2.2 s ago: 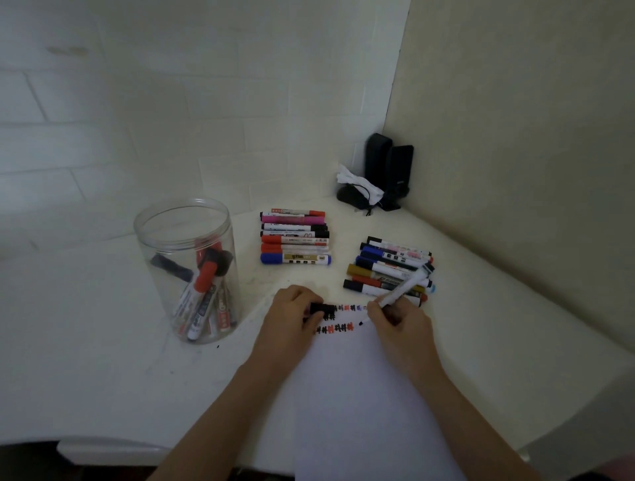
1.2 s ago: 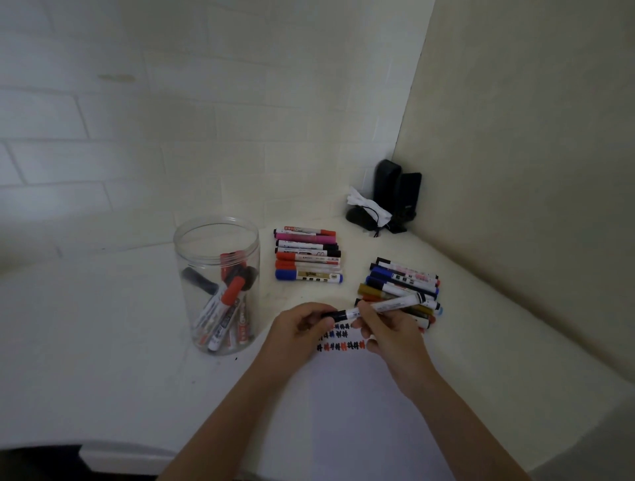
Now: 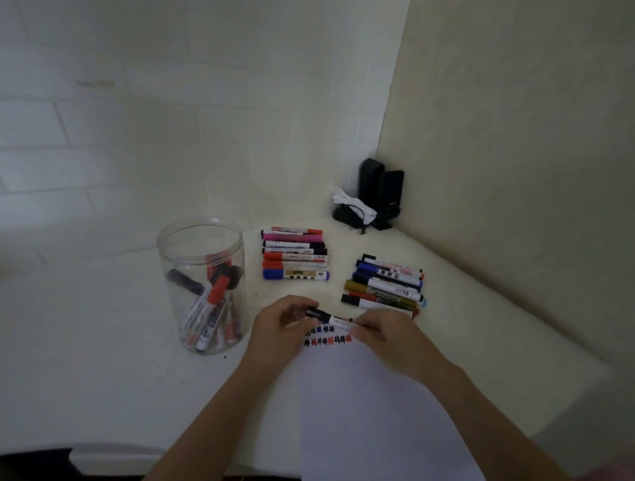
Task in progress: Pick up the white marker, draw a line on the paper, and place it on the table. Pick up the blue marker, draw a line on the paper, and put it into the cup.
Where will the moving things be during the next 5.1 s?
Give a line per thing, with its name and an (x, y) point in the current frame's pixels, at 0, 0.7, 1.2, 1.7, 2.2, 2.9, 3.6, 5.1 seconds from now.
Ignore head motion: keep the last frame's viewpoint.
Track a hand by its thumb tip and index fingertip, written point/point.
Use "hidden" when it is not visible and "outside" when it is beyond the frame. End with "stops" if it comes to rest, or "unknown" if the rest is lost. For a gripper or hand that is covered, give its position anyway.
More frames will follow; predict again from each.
white marker with black cap: (342, 323) (386, 294) (390, 320) stops
blue-capped marker: (296, 275) (302, 274) (302, 281) (325, 298) (346, 324) (338, 330) (361, 345) (370, 349)
left hand: (316, 320)/(318, 302) (292, 282)/(296, 264) (291, 277)/(290, 274) (319, 306)/(322, 313) (336, 329)/(339, 323) (312, 306)/(326, 308) (337, 337)/(340, 330) (351, 346)/(355, 340)
right hand: (351, 325)/(350, 333) (357, 297)/(350, 285) (361, 307)/(356, 300) (356, 301)/(351, 301) (346, 312)/(345, 324) (340, 335)/(332, 340) (363, 343)/(351, 355) (367, 349)/(362, 357)

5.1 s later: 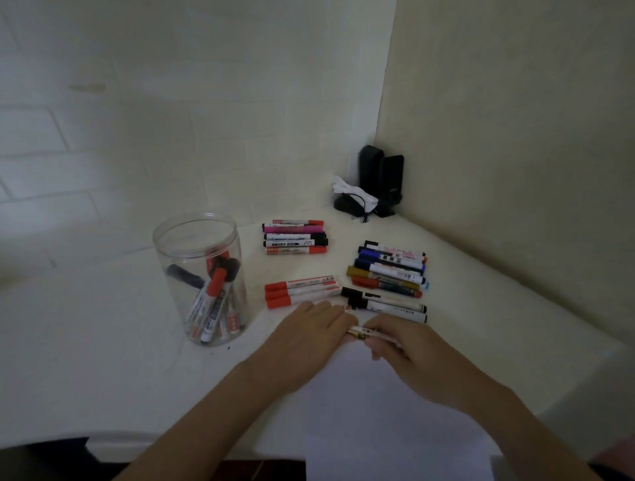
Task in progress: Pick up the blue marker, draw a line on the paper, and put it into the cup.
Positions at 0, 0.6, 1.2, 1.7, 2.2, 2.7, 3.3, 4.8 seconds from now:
blue-capped marker: (369, 334) (405, 314) (397, 292) (399, 298) (394, 298) (395, 298) (396, 299) (385, 308)
left hand: (350, 332)/(355, 326) (338, 337)/(321, 290) (347, 336)/(330, 308) (346, 335)/(328, 310) (347, 335)/(329, 309) (347, 335)/(329, 309) (347, 336)/(329, 309) (323, 323)/(327, 307)
right hand: (366, 334)/(361, 342) (392, 315)/(392, 303) (367, 289)/(369, 290) (368, 305)/(372, 311) (365, 306)/(368, 314) (367, 307)/(371, 314) (368, 305)/(373, 317) (370, 300)/(361, 312)

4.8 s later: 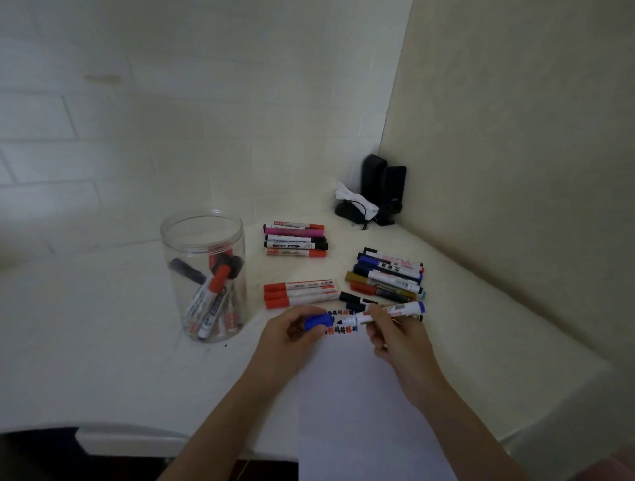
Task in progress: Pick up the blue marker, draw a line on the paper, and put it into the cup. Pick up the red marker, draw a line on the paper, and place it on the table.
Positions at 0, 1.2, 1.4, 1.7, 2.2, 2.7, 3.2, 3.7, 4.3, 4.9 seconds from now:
blue-capped marker: (382, 314) (345, 315) (334, 311) (313, 293) (205, 161) (205, 226) (205, 282) stops
red-capped marker: (302, 300) (302, 300) (302, 300) (302, 300) (302, 300) (302, 300) (305, 298) (314, 279) (380, 322) (406, 303)
left hand: (322, 325)/(326, 310) (315, 318)/(311, 297) (308, 308)/(301, 288) (308, 282)/(291, 264) (186, 139)/(158, 104) (219, 207)/(204, 189) (290, 303)/(296, 281) (303, 290)/(301, 287) (366, 328)/(367, 321) (356, 336)/(343, 308)
right hand: (370, 306)/(360, 317) (358, 306)/(351, 317) (371, 319)/(364, 317) (347, 313)/(346, 314) (339, 297)/(335, 297) (302, 291)/(299, 294) (338, 303)/(334, 298) (375, 284)/(369, 283) (370, 310)/(368, 325) (381, 298)/(379, 303)

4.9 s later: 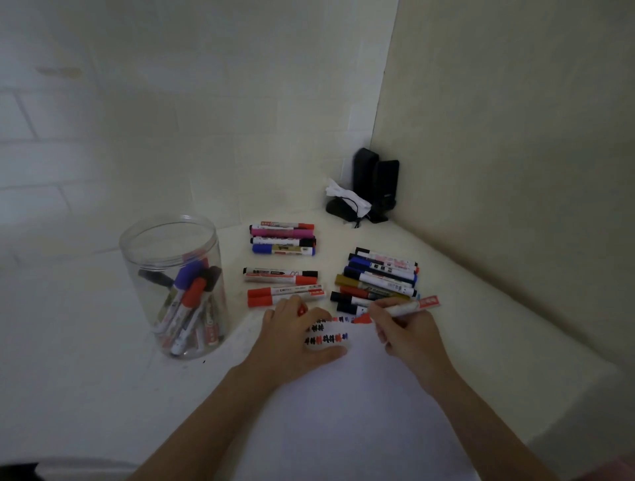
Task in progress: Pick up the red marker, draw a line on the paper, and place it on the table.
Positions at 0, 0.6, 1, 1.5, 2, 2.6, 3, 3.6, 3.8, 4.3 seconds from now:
red-capped marker: (399, 310) (390, 314) (387, 314) (389, 314) (388, 315) (405, 310) (401, 306) (363, 315) (358, 316) (349, 317)
left hand: (346, 348)/(332, 316) (341, 349)/(327, 318) (341, 350)/(328, 317) (340, 349)/(327, 318) (341, 349)/(327, 318) (319, 320)/(322, 292) (321, 327)/(326, 313) (321, 328)/(327, 317) (319, 323)/(327, 317) (313, 321)/(318, 305)
right hand: (371, 305)/(370, 311) (365, 316)/(364, 325) (362, 318)/(360, 327) (366, 318)/(365, 328) (365, 316)/(366, 328) (381, 309)/(378, 328) (383, 293)/(370, 308) (351, 309)/(344, 321) (344, 307)/(337, 317) (349, 304)/(339, 312)

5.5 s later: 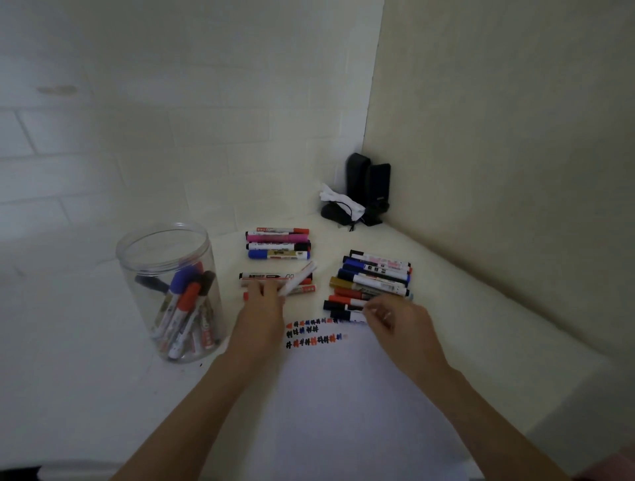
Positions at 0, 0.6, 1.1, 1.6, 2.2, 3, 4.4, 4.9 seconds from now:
red-capped marker: (294, 283) (293, 312) (356, 340) (408, 308) (389, 312) (381, 312) (387, 307) (349, 317)
left hand: (281, 296)/(279, 280) (284, 322)/(288, 326) (345, 348)/(349, 340) (339, 344)/(319, 306) (337, 351)/(326, 322) (336, 349)/(326, 319) (312, 334)/(312, 316) (311, 330)/(319, 320)
right hand: (368, 312)/(364, 307) (363, 315)/(358, 312) (355, 324)/(346, 339) (391, 295)/(381, 303) (364, 316)/(363, 316) (359, 321)/(359, 327) (366, 311)/(365, 311) (340, 305)/(330, 322)

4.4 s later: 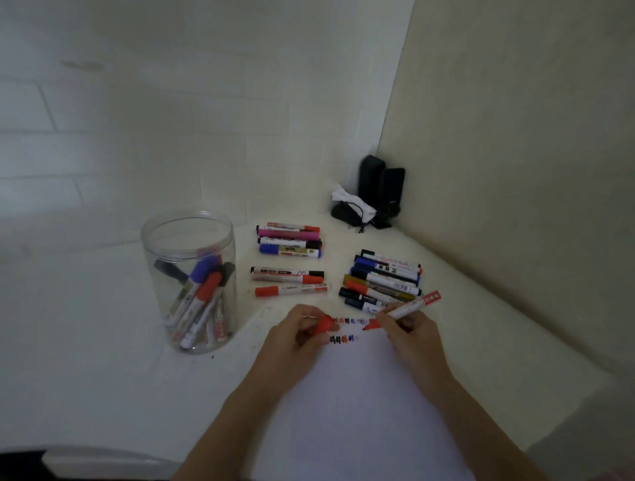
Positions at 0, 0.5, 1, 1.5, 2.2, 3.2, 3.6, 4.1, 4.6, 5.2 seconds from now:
red-capped marker: (403, 310) (366, 318) (359, 324) (349, 333) (382, 285) stops
red-capped marker: (292, 290) (292, 290) (292, 290) (292, 290) (301, 290) (366, 347) (337, 346) (342, 350) (392, 337) (400, 309)
left hand: (326, 332)/(328, 314) (326, 328)/(334, 319) (325, 332)/(331, 322) (316, 324)/(314, 308) (290, 288)/(294, 278) (350, 349)/(357, 347) (317, 324)/(329, 328) (305, 306)/(323, 313) (322, 314)/(323, 308) (326, 325)/(325, 310)
right hand: (380, 314)/(380, 314) (358, 305)/(347, 321) (339, 316)/(336, 331) (361, 341)/(356, 335) (393, 284)/(389, 275) (353, 334)/(349, 343) (354, 362)/(347, 361) (337, 355)/(329, 362) (387, 320)/(370, 306) (377, 311)/(374, 329)

